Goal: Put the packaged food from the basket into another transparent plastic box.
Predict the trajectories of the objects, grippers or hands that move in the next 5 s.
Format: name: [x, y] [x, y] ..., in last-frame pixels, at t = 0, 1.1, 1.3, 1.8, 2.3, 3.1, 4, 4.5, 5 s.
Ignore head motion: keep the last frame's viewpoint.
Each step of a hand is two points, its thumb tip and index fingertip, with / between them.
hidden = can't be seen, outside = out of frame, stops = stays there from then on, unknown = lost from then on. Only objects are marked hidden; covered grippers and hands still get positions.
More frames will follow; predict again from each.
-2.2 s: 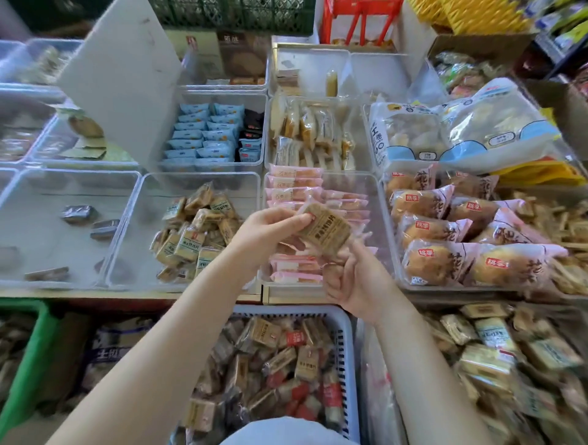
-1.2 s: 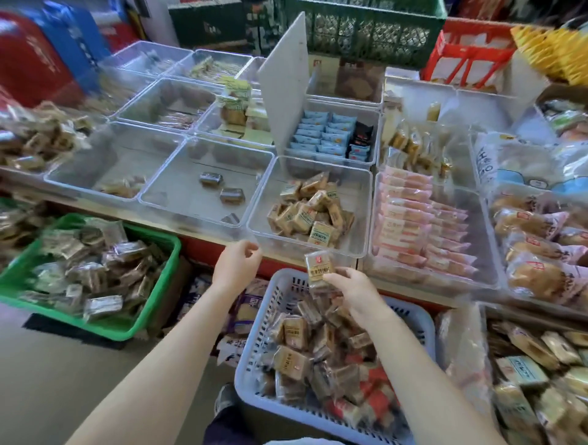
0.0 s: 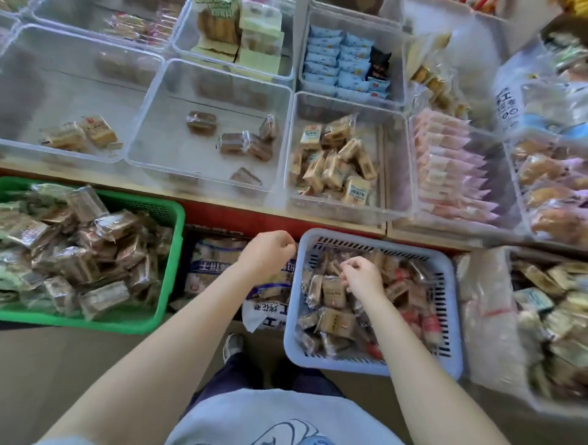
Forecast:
brown wrapped biscuit pack: [334, 291] [343, 231] [298, 206] [239, 161] [216, 153] stops
brown wrapped biscuit pack: hidden hidden hidden hidden [316, 287] [306, 225] [263, 158] stops
brown wrapped biscuit pack: hidden hidden hidden hidden hidden hidden hidden [366, 266] [376, 247]
left hand: [291, 244]/[293, 243] [348, 229]/[344, 216] [257, 190]/[248, 174] [222, 211]/[215, 167] [289, 251]/[289, 255] [300, 215]/[301, 220] [268, 216]/[271, 209] [322, 250]/[327, 252] [366, 234]/[368, 231]
right hand: [346, 265]/[340, 268] [367, 225]/[356, 224] [311, 201]/[309, 214] [264, 158]/[262, 154] [308, 290]/[322, 273] [318, 221]/[325, 207] [326, 229]/[321, 234] [377, 276]/[382, 255] [405, 236]/[378, 237]

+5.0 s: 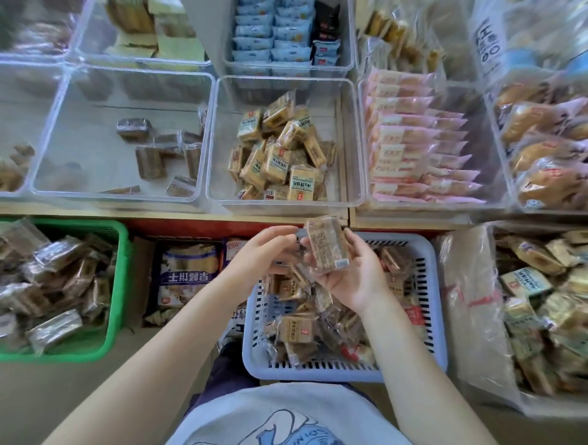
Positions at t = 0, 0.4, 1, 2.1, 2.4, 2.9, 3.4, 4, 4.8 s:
brown wrapped biscuit pack: [326, 243] [264, 224] [191, 166] [161, 175] stops
brown wrapped biscuit pack: hidden hidden hidden [296, 306] [266, 271] [188, 170] [187, 161] stops
brown wrapped biscuit pack: hidden hidden hidden hidden hidden hidden [314, 294] [304, 290] [210, 270]
left hand: [292, 237]/[300, 231] [242, 206]/[246, 201] [128, 210]/[120, 183] [241, 297]/[247, 297] [233, 280]/[246, 270] [139, 232]/[152, 224] [239, 273]/[237, 260] [242, 287]/[237, 286] [196, 240]/[214, 250]
right hand: [342, 232]/[312, 236] [254, 216]/[253, 216] [154, 172]/[169, 181] [277, 329]/[295, 305] [232, 300]/[254, 260] [166, 185]/[173, 188] [321, 284]/[332, 275] [315, 289]/[316, 285] [217, 265]/[219, 260]

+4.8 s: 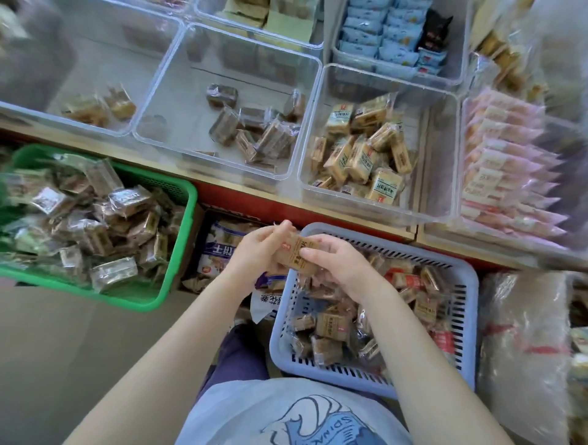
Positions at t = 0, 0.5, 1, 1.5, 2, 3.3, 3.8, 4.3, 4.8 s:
brown wrapped biscuit pack: [298, 252] [201, 133] stops
brown wrapped biscuit pack: hidden [326, 272] [333, 261] [331, 238] [251, 136] stops
brown wrapped biscuit pack: hidden hidden hidden hidden hidden [331, 210] [253, 104] stops
brown wrapped biscuit pack: hidden hidden hidden hidden hidden hidden hidden [329, 264] [349, 217]
left hand: [286, 219]/[296, 233] [283, 274]/[290, 280] [289, 275]/[297, 283] [318, 227]/[320, 216] [265, 210]/[268, 205] [279, 204]/[263, 173] [275, 218]/[272, 168] [294, 228]/[281, 178] [284, 226]/[277, 174]
right hand: [301, 249]/[299, 244] [317, 230]/[316, 232] [325, 268]/[337, 259] [351, 223]/[317, 239] [287, 160]/[282, 161] [335, 210]/[339, 202] [322, 210]/[316, 216] [325, 270]/[319, 263] [353, 229]/[344, 209]

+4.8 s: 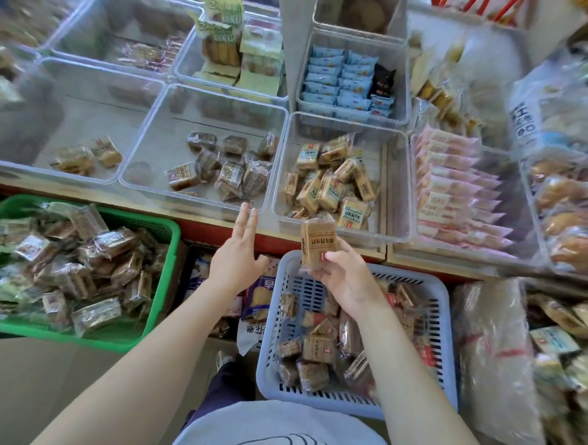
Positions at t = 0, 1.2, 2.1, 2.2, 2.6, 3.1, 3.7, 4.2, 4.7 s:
brown wrapped biscuit pack: [319, 242] [235, 150] stops
brown wrapped biscuit pack: [288, 306] [291, 303] [222, 151] [222, 151] [222, 151] [222, 151] [222, 151] [222, 151] hidden
brown wrapped biscuit pack: [318, 349] [318, 349] [318, 349] [318, 349] [311, 342] [311, 340] [334, 288] [301, 201] [194, 148]
left hand: [262, 255]/[253, 209] [253, 253]/[253, 209] [257, 241]/[252, 206] [260, 239]/[251, 205] [278, 236]/[252, 209] [275, 239]/[251, 209] [270, 238]/[249, 208] [273, 239]/[250, 207] [268, 245]/[250, 208]
right hand: [323, 253]/[315, 235] [283, 315]/[291, 296] [269, 161]/[265, 155] [289, 196]/[279, 197] [301, 354]/[311, 313] [304, 353]/[321, 316] [332, 276]/[332, 277] [321, 187]/[298, 193] [288, 189]/[270, 197]

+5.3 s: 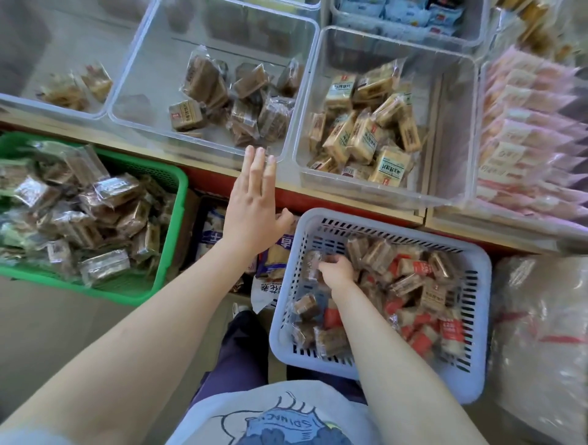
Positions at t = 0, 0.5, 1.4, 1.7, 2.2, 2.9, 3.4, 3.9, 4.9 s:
brown wrapped biscuit pack: [315, 266] [334, 181] [227, 56] [227, 56] [227, 56] [227, 56] hidden hidden hidden
brown wrapped biscuit pack: [306, 306] [306, 306] [306, 306] [303, 306] [341, 216] [240, 98] [216, 111] stops
brown wrapped biscuit pack: hidden hidden hidden hidden hidden hidden [361, 251] [360, 249] [273, 132]
right hand: [316, 263]/[322, 258] [346, 148]/[306, 171] [322, 252]/[318, 257] [311, 317]/[301, 306] [338, 210]/[306, 205] [266, 90]/[266, 95] [364, 253]/[368, 246] [356, 250]/[369, 242] [333, 191]/[316, 193]

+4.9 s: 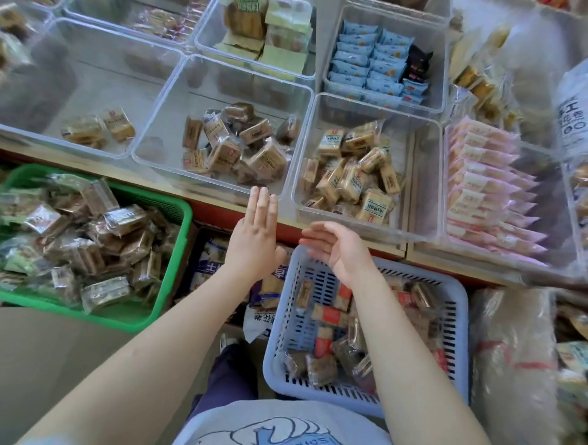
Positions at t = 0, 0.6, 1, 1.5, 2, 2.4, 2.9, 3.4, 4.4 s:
brown wrapped biscuit pack: [304, 295] [312, 293] [328, 246] [247, 124] [252, 125] stops
brown wrapped biscuit pack: [321, 369] [321, 369] [321, 369] [321, 369] [321, 369] [317, 371] [307, 339] [324, 298] [249, 152]
left hand: [283, 243]/[268, 193] [277, 244]/[267, 197] [282, 242]/[269, 194] [282, 240]/[269, 189] [279, 243]/[266, 195] [278, 242]/[267, 194] [276, 242]/[267, 193] [275, 242]/[268, 193] [275, 250]/[275, 226]
right hand: [326, 227]/[311, 228] [305, 287]/[318, 281] [337, 236]/[317, 232] [293, 154]/[285, 154] [337, 325]/[338, 314] [322, 380]/[321, 352] [298, 346]/[313, 330] [313, 298]/[323, 296] [319, 266]/[309, 268]

